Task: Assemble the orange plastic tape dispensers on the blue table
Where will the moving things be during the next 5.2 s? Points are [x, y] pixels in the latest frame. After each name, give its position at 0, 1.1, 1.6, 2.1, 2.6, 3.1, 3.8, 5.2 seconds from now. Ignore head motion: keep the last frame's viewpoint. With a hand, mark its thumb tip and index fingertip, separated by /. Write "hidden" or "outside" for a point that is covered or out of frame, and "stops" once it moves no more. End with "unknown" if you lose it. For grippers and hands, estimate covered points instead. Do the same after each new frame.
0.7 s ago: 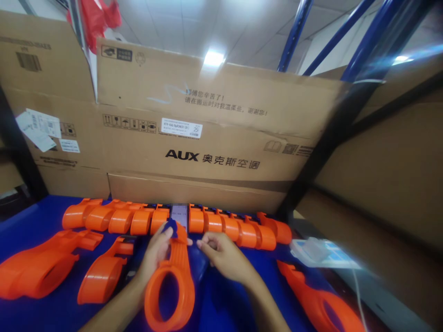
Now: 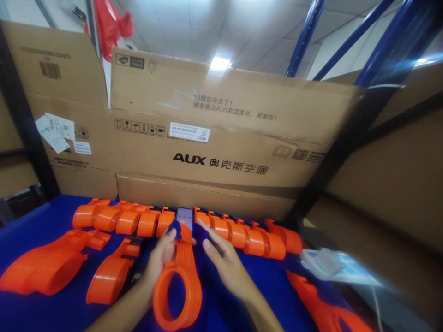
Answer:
orange tape dispenser: [178, 286] [206, 269] [205, 268] [186, 238] [183, 236] [181, 236] [204, 284] [270, 299]
dark blue plastic guard: [201, 236] [207, 242] [205, 241] [206, 244] [199, 244] [198, 244] [199, 247] hidden
left hand: [178, 226]/[189, 222] [188, 242]/[181, 223] [189, 244]/[181, 224] [186, 243]/[181, 218] [189, 238]/[178, 223] [187, 238]/[177, 223] [188, 240]/[189, 233] [190, 236]/[194, 236]
right hand: [204, 239]/[198, 222] [205, 248]/[204, 225] [202, 249]/[203, 225] [200, 254]/[205, 227] [198, 253]/[200, 226] [197, 254]/[199, 226] [206, 238]/[210, 261] [276, 297]/[281, 284]

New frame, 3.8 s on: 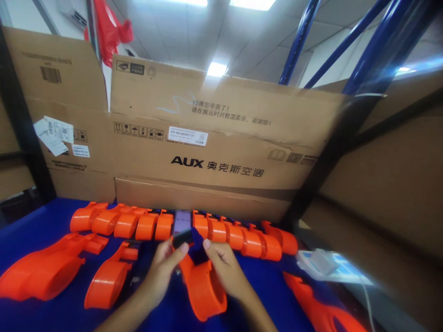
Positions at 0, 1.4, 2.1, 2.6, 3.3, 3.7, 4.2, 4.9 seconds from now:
orange tape dispenser: [203, 285] [268, 300] stops
orange tape dispenser: [324, 312] [324, 312] [358, 324] [348, 319] [335, 313] [314, 306] [310, 312] [310, 312]
left hand: [187, 242]/[188, 235] [189, 238]/[192, 238] [187, 239]/[191, 241] [188, 240]/[191, 243] [190, 242]/[191, 246] [195, 249]/[196, 253] [158, 252]/[164, 237] [102, 285]/[120, 245]
right hand: [205, 239]/[208, 262] [273, 297]/[277, 285] [309, 291]/[314, 287] unknown

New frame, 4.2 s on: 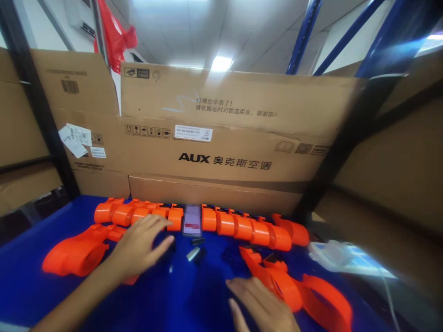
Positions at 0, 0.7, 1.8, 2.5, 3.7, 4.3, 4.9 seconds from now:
orange tape dispenser: [87, 254] [80, 249] [185, 226] [192, 256] [181, 251] [185, 257] [190, 266]
small metal blade: [193, 254] [193, 254] hidden hidden hidden [211, 226] [217, 221]
left hand: [170, 240]/[174, 227] [124, 267]/[136, 234] [193, 257]/[200, 239] [199, 221]/[201, 220] [183, 216]/[182, 212] [189, 221]/[189, 213] [193, 224]/[193, 217]

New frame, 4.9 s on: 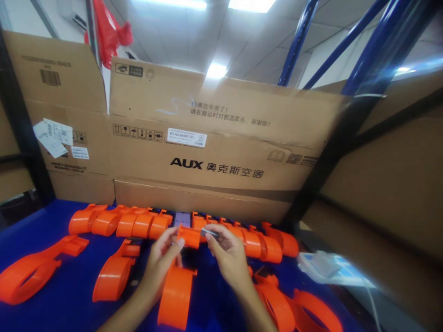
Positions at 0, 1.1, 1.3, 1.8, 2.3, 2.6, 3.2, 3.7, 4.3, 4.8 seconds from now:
orange tape dispenser: [177, 289] [181, 288] [179, 287] [184, 285] [184, 285] [187, 286] [185, 289] [167, 272] [182, 283] [177, 294]
small metal blade: [209, 232] [205, 232] [202, 229] [203, 228] [200, 229] [196, 228] [193, 231] [177, 217] [189, 227] [191, 233]
left hand: [183, 236]/[183, 227] [184, 238]/[183, 228] [183, 237]/[181, 227] [185, 237]/[184, 228] [185, 237]/[185, 230] [186, 239]/[186, 229] [188, 240]/[188, 234] [171, 226]/[169, 228] [185, 238]/[183, 227] [189, 242]/[187, 231]
right hand: [206, 233]/[206, 226] [204, 237]/[206, 216] [209, 231]/[210, 217] [214, 229]/[214, 229] [210, 232]/[209, 231] [207, 234]/[204, 231] [204, 236]/[201, 234] [189, 282]/[183, 262] [200, 237]/[207, 229] [197, 241]/[201, 229]

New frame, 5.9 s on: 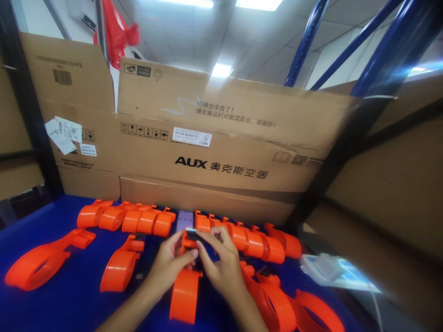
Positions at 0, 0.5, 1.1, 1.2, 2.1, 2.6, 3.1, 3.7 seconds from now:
orange tape dispenser: [185, 288] [179, 277] [171, 271] [172, 273] [175, 281] [175, 282] [180, 281] [180, 280]
small metal blade: [191, 230] [184, 222] [178, 218] [179, 219] [186, 226] stops
black plastic clip: [195, 236] [184, 229] [177, 224] [179, 224] [185, 231] stops
small blue plastic piece: hidden hidden hidden hidden hidden hidden [207, 231] [199, 242]
left hand: [199, 248]/[195, 232] [188, 234]/[185, 226] [181, 229]/[179, 223] [182, 230]/[180, 224] [188, 238]/[187, 231] stops
right hand: [201, 242]/[195, 230] [217, 234]/[210, 229] [218, 251]/[217, 252] [217, 252]/[218, 252] [205, 269]/[206, 251] [206, 265]/[207, 251] [207, 237]/[210, 226] [200, 242]/[198, 241]

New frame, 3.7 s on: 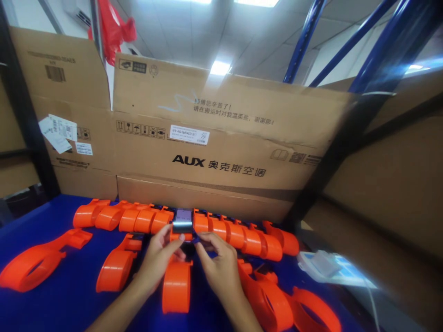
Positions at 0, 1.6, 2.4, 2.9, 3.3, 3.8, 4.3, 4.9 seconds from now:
orange tape dispenser: [177, 279] [178, 292] [179, 305] [171, 278] [184, 286] [187, 286] [203, 265] [202, 263]
small blue plastic piece: [197, 241] [197, 236] [191, 244] [173, 226] [181, 232] [180, 231] hidden hidden
dark blue plastic guard: hidden hidden hidden hidden [199, 247] [194, 234] [201, 229] [198, 234]
left hand: [185, 234]/[184, 227] [190, 238]/[189, 225] [195, 247]/[193, 232] [172, 223]/[175, 221] [184, 233]/[187, 231] [184, 234]/[189, 229] [184, 235]/[183, 225] [183, 233]/[182, 223]
right hand: [198, 241]/[195, 239] [208, 238]/[205, 231] [195, 241]/[201, 241] [196, 258]/[196, 250] [205, 248]/[199, 246] [201, 235]/[194, 225] [209, 235]/[206, 224] [206, 240]/[202, 229]

